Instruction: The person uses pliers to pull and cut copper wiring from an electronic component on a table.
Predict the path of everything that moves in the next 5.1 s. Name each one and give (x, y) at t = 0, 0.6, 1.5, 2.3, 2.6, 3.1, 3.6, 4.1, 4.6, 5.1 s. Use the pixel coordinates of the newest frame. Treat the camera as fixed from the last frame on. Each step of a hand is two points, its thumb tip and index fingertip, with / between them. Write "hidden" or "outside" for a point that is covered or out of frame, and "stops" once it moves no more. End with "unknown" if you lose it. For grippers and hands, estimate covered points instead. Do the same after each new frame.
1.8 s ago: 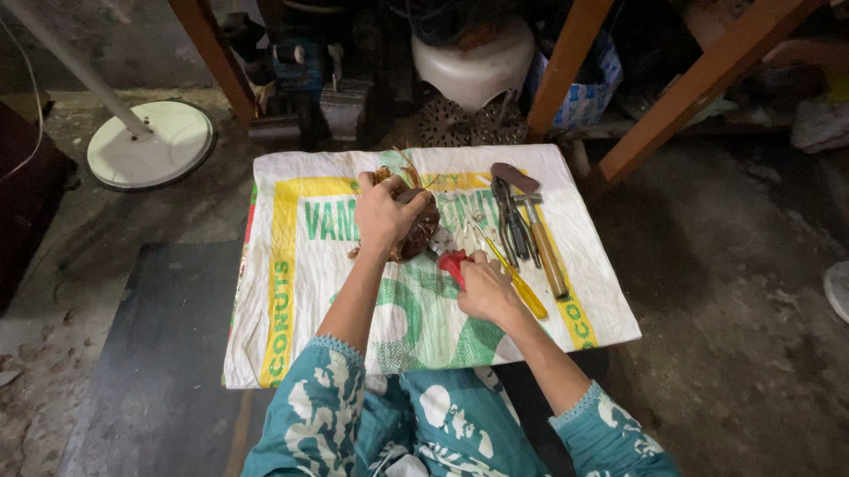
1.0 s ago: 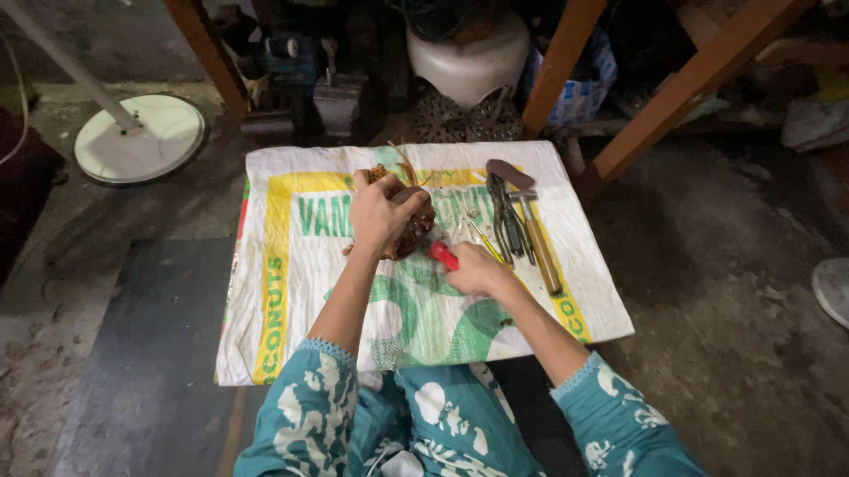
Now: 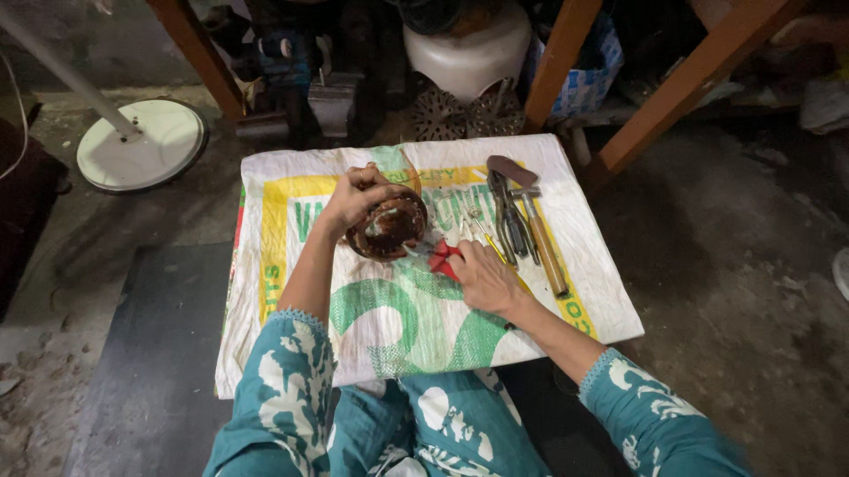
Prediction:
left hand: (397, 193)/(390, 195) (403, 193)/(383, 189) (409, 197)/(387, 192) (411, 198)/(385, 189) (411, 199)/(388, 193) (411, 202)/(391, 192) (403, 199)/(386, 191) stops
right hand: (465, 274)/(456, 265) (470, 289)/(463, 274) (477, 285)/(456, 274) (478, 281)/(461, 278) (476, 282)/(456, 278) (462, 275)/(449, 275) (449, 289)/(457, 278) (450, 291)/(457, 278) (456, 287)/(450, 272) (461, 285)/(453, 270)

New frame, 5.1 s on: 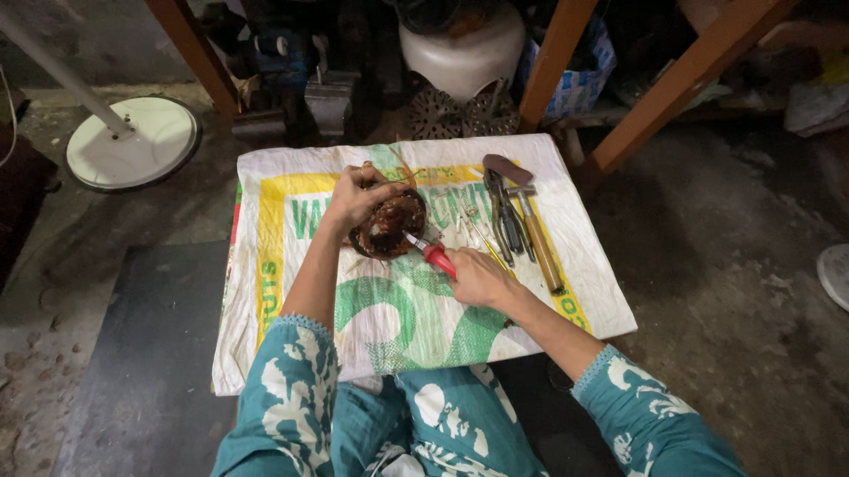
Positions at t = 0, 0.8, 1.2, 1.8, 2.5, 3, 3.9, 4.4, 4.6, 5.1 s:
red-handled pliers: (438, 257) (441, 254) (442, 257) (458, 258) (454, 256) (451, 260) (441, 256) stops
right hand: (460, 282)/(451, 268) (459, 271)/(456, 263) (464, 276)/(458, 265) (461, 277)/(473, 280) (451, 272)/(454, 275) (448, 263)/(448, 275) (442, 292)/(455, 279) (448, 290)/(457, 271) (451, 288)/(458, 267) (468, 280)/(464, 263)

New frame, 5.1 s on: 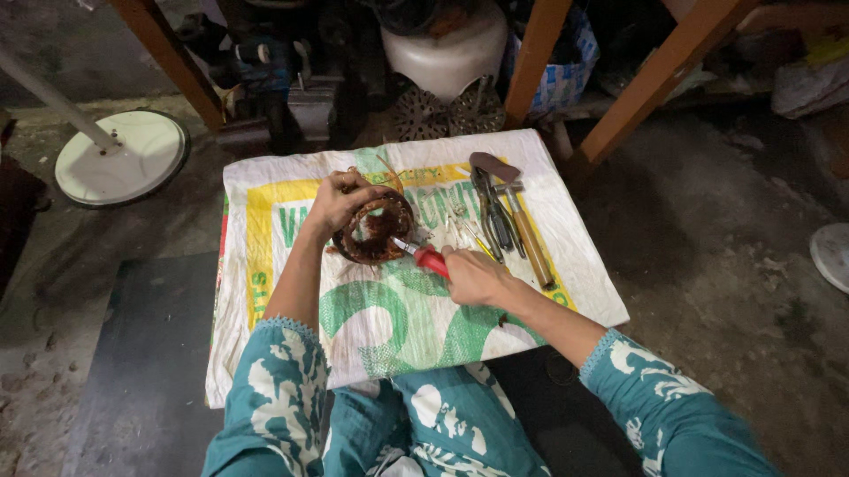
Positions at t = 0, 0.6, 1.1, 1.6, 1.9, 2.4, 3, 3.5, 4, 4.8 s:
red-handled pliers: (428, 258) (435, 259) (449, 272) (450, 270) (446, 269) (440, 265) stops
left hand: (379, 192)/(374, 195) (384, 197)/(370, 191) (391, 203)/(371, 194) (390, 204)/(372, 198) (391, 203)/(370, 197) (393, 207)/(375, 197) (390, 207)/(373, 198) (386, 205)/(371, 199) stops
right hand: (459, 281)/(455, 264) (465, 271)/(457, 250) (472, 292)/(465, 285) (476, 297)/(452, 290) (472, 293)/(449, 288) (454, 284)/(442, 279) (443, 297)/(445, 288) (459, 291)/(455, 275) (460, 286)/(455, 268) (465, 279)/(458, 261)

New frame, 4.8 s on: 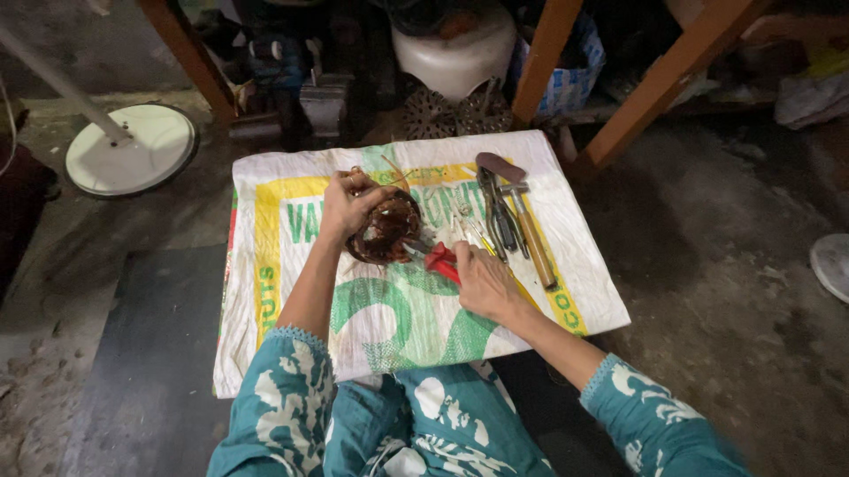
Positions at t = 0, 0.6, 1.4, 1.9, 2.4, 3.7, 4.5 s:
red-handled pliers: (440, 260) (457, 259) (446, 257) (442, 257) (438, 255) (456, 280) (469, 303)
right hand: (468, 275)/(462, 257) (483, 289)/(468, 282) (467, 283)/(450, 280) (456, 282)/(450, 281) (452, 289)/(457, 278) (466, 305)/(469, 294) (469, 314)/(471, 331)

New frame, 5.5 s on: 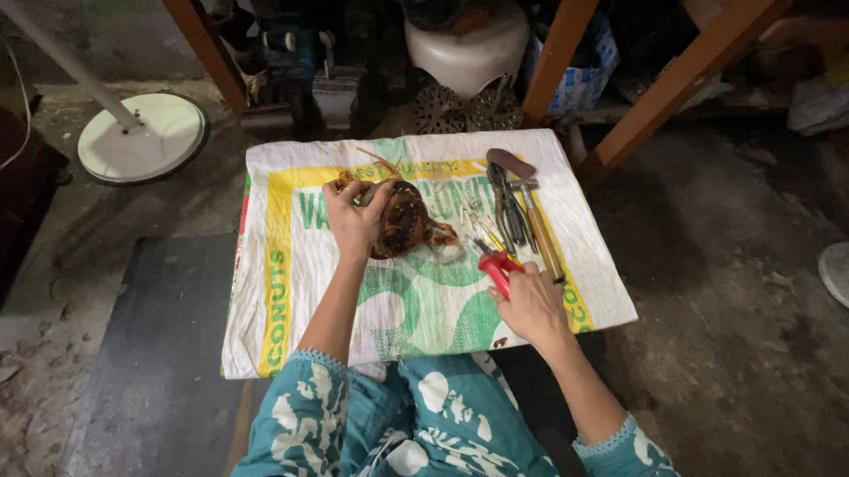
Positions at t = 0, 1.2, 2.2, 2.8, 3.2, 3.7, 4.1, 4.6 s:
red-handled pliers: (496, 265) (442, 245) (452, 253) (453, 259) (456, 262) (457, 262) (454, 279) (449, 278)
left hand: (390, 185)/(365, 188) (400, 191)/(379, 190) (406, 199)/(386, 193) (374, 191)/(368, 188) (397, 194)/(378, 190) stops
right hand: (492, 294)/(511, 284) (468, 275)/(470, 254) (479, 271)/(468, 262) (479, 272)/(467, 261) (481, 285)/(473, 267) (479, 295)/(487, 276) (458, 305)/(472, 292) (420, 264)/(431, 242)

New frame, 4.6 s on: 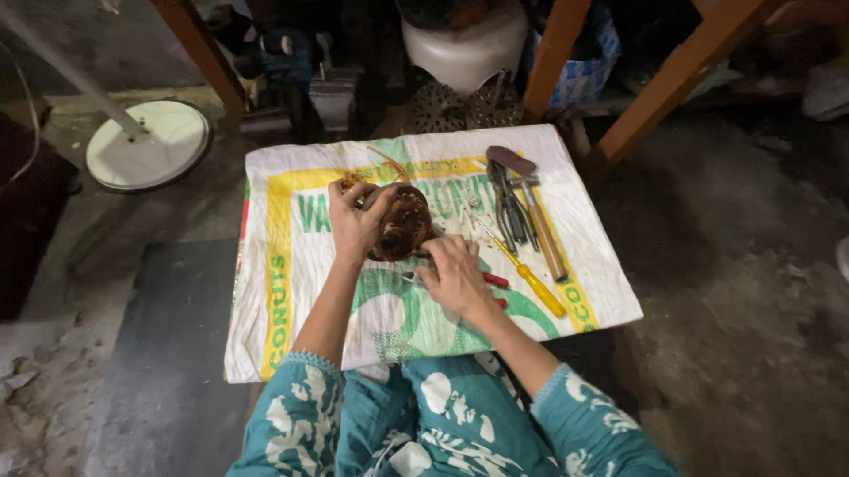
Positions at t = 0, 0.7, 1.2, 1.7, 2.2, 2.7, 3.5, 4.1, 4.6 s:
small bundle of copper wire: (432, 241) (456, 227) (464, 232) (469, 230) (463, 232) (472, 226) (465, 229) (470, 220) (470, 220)
left hand: (392, 192)/(373, 190) (385, 194)/(369, 194) (383, 195)/(369, 195) (381, 195)/(366, 195) (380, 194)/(366, 198) (383, 196)/(366, 196) (382, 195)/(366, 197) (387, 196)/(307, 181) (388, 198)/(349, 191)
right hand: (415, 268)/(426, 246) (463, 238)/(452, 249) (480, 234)/(468, 234) (463, 241)/(489, 216) (446, 242)/(479, 213) (458, 249)/(474, 210) (452, 251)/(459, 220) (427, 255)/(435, 246) (426, 259)/(432, 254)

